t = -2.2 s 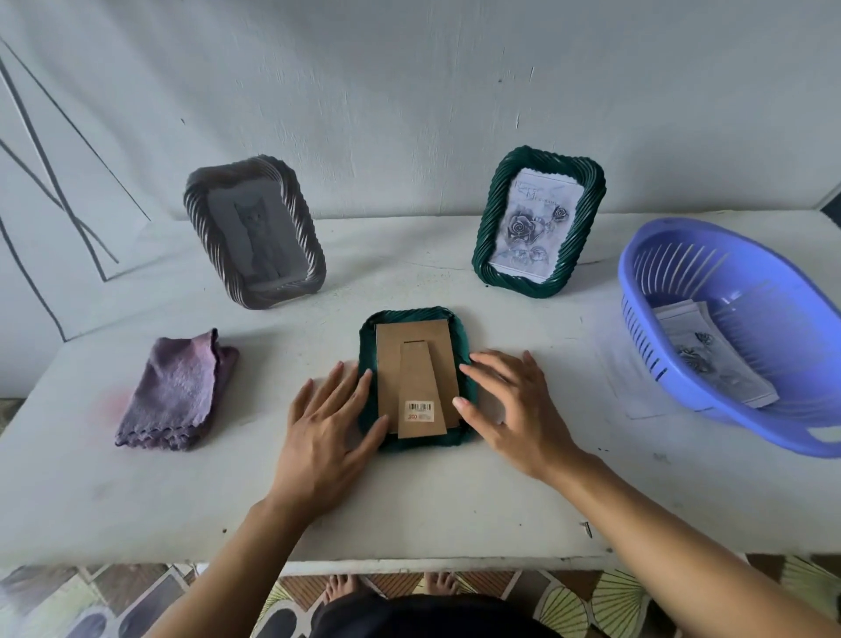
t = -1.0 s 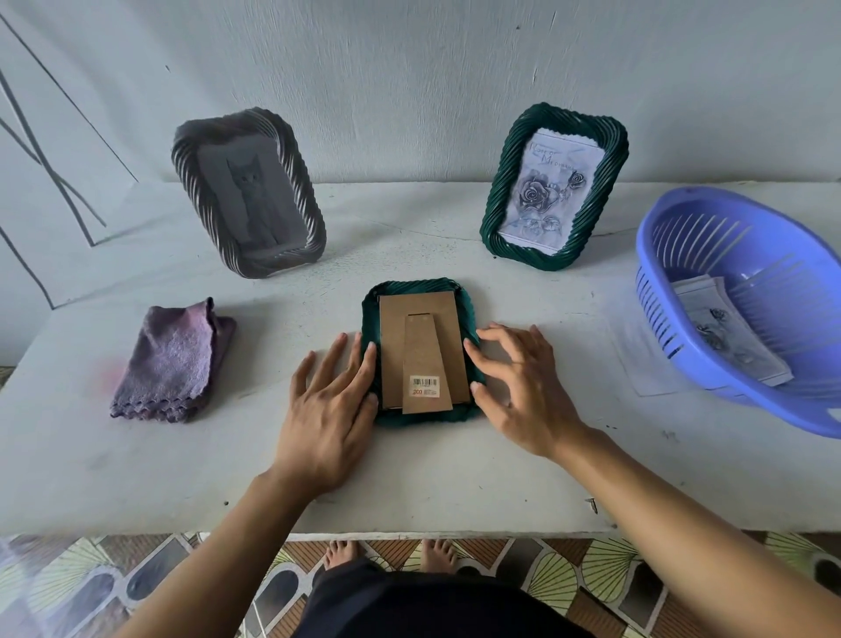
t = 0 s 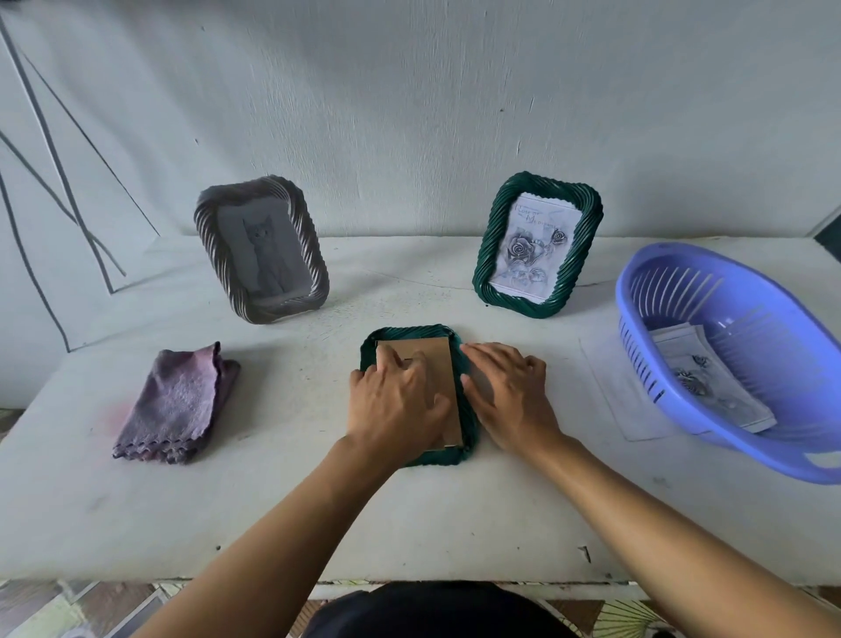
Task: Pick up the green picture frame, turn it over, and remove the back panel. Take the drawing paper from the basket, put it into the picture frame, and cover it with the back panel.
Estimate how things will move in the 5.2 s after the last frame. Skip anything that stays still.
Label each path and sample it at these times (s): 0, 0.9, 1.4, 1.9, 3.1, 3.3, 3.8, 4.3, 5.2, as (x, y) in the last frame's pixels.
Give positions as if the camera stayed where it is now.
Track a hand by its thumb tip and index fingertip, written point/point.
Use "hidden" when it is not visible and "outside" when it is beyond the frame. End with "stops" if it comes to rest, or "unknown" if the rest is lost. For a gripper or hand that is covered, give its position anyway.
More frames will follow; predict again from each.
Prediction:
brown cardboard back panel: (423, 388) (308, 363) (304, 400) (309, 402) (288, 401) stops
off-white paper sheet: hidden (411, 391) (411, 391) (411, 391) (411, 391) (412, 390) (413, 388) (447, 349) (637, 356)
purple plastic basket: (736, 360) (736, 360) (736, 360) (736, 360) (736, 360) (736, 360) (736, 360) (736, 360) (777, 343)
left hand: (439, 390)/(418, 376) (298, 337)/(311, 328) (321, 404)/(314, 390) (347, 367)/(340, 363) (397, 380)/(397, 329) (397, 376)/(401, 330) (390, 371)/(382, 358) (414, 339)/(417, 303) (583, 351)/(573, 322)
right hand: (466, 372)/(462, 347) (467, 378)/(451, 352) (466, 381)/(446, 360) (467, 381)/(445, 360) (458, 373)/(449, 348) (443, 358)/(456, 315) (436, 373)/(434, 333) (525, 325)/(520, 301) (687, 310)/(675, 282)

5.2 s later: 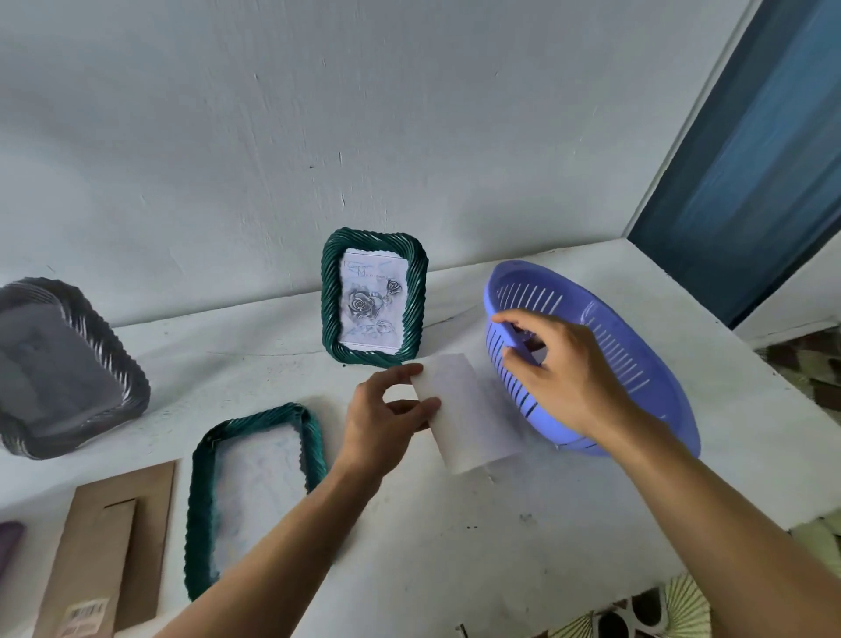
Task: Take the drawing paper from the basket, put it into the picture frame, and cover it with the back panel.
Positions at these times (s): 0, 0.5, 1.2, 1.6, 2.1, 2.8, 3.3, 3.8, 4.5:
off-white paper sheet: (467, 412) (493, 421) (492, 442) stops
rose drawing paper: (563, 393) (563, 393) (563, 393) (563, 393) (542, 404) (540, 405) (542, 403) (543, 382) (366, 373)
purple plastic basket: (591, 362) (590, 364) (579, 373) (570, 378) stops
left hand: (434, 403)/(422, 373) (474, 415)/(461, 379) (480, 421)/(458, 411) (425, 373)/(426, 361) (502, 397)/(480, 345) (506, 397)/(473, 339) (503, 402)/(471, 333) (504, 398)/(466, 330) (360, 354)/(355, 320)
right hand: (511, 347)/(496, 321) (508, 352)/(494, 321) (488, 369)/(474, 338) (469, 380)/(482, 359) (539, 382)/(543, 357) (527, 391)/(547, 360) (529, 396)/(542, 366) (545, 346)/(545, 340) (394, 307)/(357, 333)

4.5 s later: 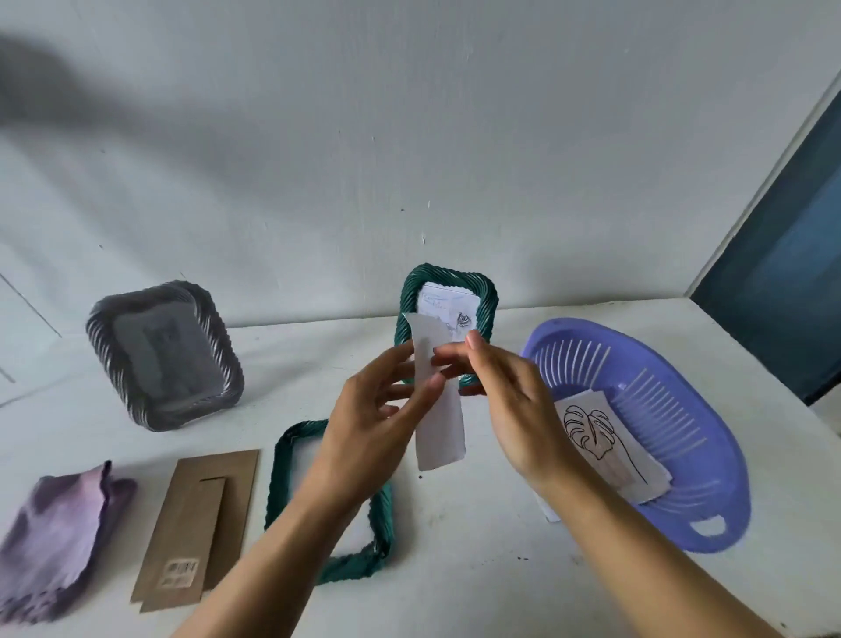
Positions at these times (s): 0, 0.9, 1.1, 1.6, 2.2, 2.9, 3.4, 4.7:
brown cardboard back panel: (197, 526) (197, 526) (197, 526) (197, 526) (197, 526) (197, 526) (197, 526) (219, 484)
rose drawing paper: (438, 392) (311, 489) (313, 495) (313, 500) (316, 498) (316, 499) (355, 497) (355, 497)
left hand: (439, 374)/(435, 345) (299, 485)/(288, 424) (296, 503)/(279, 425) (284, 501)/(292, 474) (288, 498)/(295, 470) (287, 499)/(292, 471) (264, 489)/(268, 461) (186, 500)/(199, 451)
right hand: (473, 336)/(435, 356) (342, 486)/(344, 450) (347, 492)/(347, 457) (347, 494)/(349, 464) (352, 491)/(354, 460) stops

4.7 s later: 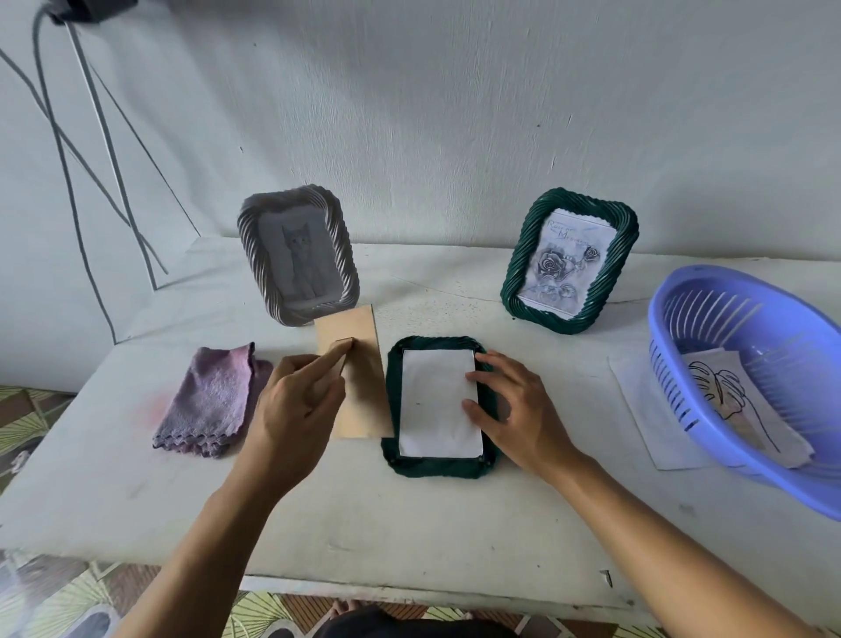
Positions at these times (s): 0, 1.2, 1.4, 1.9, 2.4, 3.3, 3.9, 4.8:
brown cardboard back panel: (353, 374) (431, 401) (430, 401) (433, 404) (435, 405) stops
left hand: (336, 378)/(348, 339) (415, 388)/(420, 375) (395, 412)/(405, 380) (399, 417)/(411, 395) (410, 441)/(418, 401) (427, 461)/(414, 408) (444, 466)/(418, 408) (445, 467)/(416, 413)
right hand: (465, 401)/(469, 375) (470, 401)/(470, 371) (473, 395)/(470, 373) (480, 384)/(478, 361) (483, 392)/(479, 364) (485, 393)/(479, 367) (478, 393)/(486, 368) (477, 420)/(479, 398)

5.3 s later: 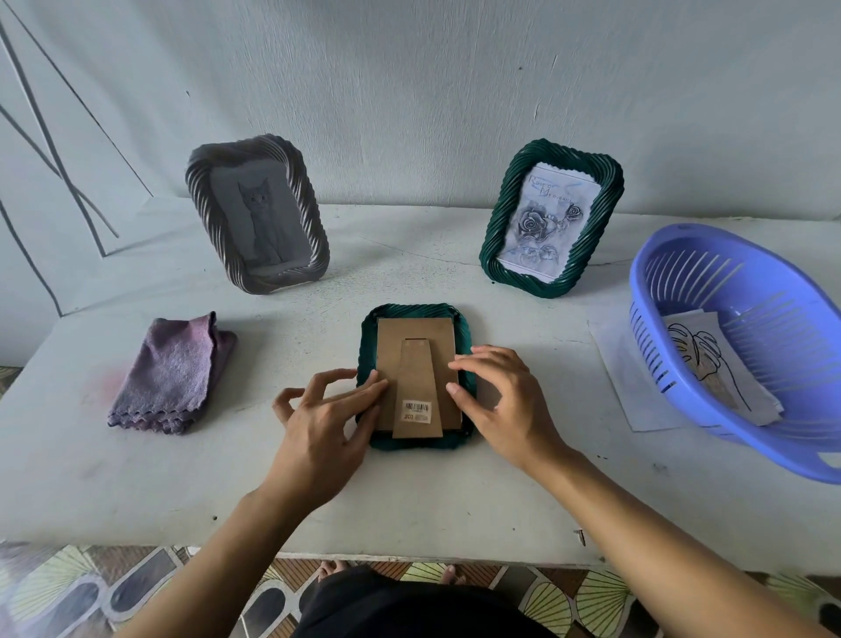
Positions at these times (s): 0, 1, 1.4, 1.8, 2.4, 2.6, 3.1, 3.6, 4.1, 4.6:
left hand: (377, 403)/(387, 379) (388, 342)/(384, 321) (388, 336)/(384, 316) (371, 383)/(376, 358) (372, 400)/(382, 375) (375, 403)/(381, 376) (392, 429)/(383, 379) (392, 425)/(384, 395) (376, 393)/(384, 390) (382, 356)/(374, 337)
right hand: (453, 384)/(453, 365) (439, 362)/(447, 340) (452, 349)/(453, 333) (465, 377)/(462, 363) (466, 389)/(461, 363) (458, 390)/(460, 365) (455, 399)/(455, 377) (466, 395)/(459, 393) (459, 386)/(460, 379) (443, 367)/(447, 319)

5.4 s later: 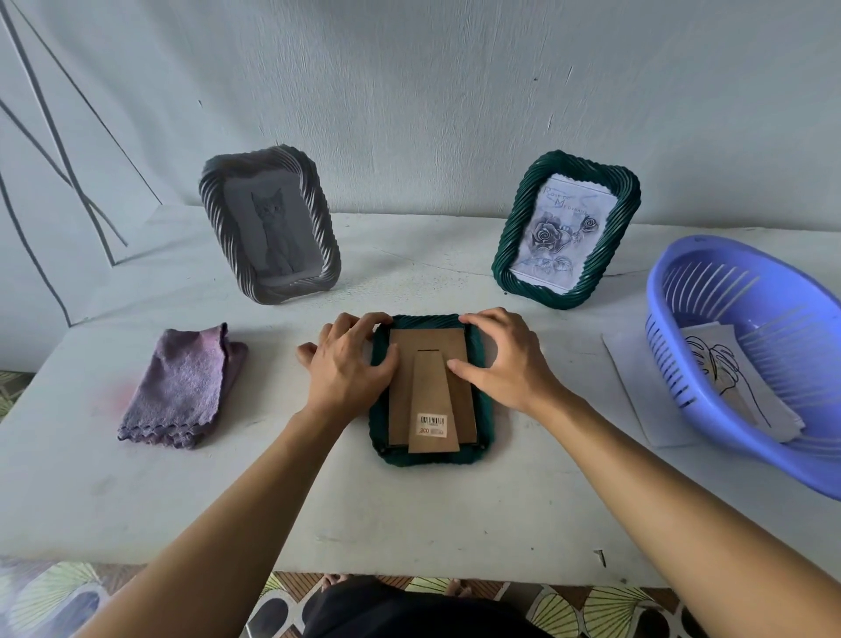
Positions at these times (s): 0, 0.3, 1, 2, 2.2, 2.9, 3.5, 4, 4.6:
green woven picture frame: (431, 389) (431, 391) (431, 390) (431, 389) (431, 390) (430, 390) (431, 389) (430, 363) (428, 358)
brown cardboard back panel: (431, 388) (430, 388) (431, 389) (431, 388) (431, 389) (430, 388) (430, 388) (429, 361) (428, 356)
left hand: (395, 341)/(391, 320) (396, 340)/(390, 320) (395, 341)/(390, 319) (393, 337)/(391, 317) (391, 338)/(397, 321) (395, 341)/(394, 320) (390, 457)/(381, 432) (395, 423)/(385, 407) (396, 419)/(386, 401)
right hand: (448, 360)/(459, 319) (457, 346)/(461, 323) (456, 345)/(460, 319) (454, 349)/(457, 324) (454, 348)/(457, 323) (455, 348)/(458, 323) (472, 430)/(479, 420) (463, 408)/(460, 386) (496, 397)/(460, 383)

